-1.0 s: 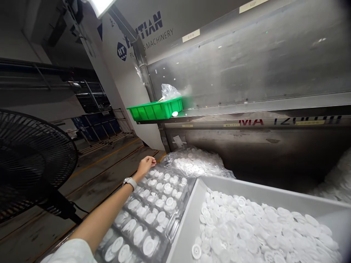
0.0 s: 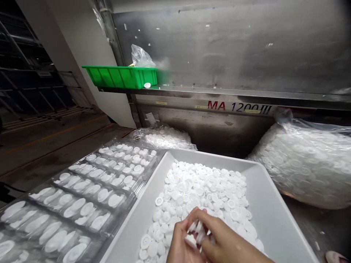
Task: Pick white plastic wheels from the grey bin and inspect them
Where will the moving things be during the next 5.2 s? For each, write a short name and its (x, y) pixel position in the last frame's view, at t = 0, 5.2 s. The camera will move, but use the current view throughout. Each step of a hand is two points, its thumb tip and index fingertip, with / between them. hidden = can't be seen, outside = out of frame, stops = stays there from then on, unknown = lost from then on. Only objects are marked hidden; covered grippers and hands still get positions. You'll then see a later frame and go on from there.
left hand: (189, 219)/(193, 210) (189, 224)/(201, 211)

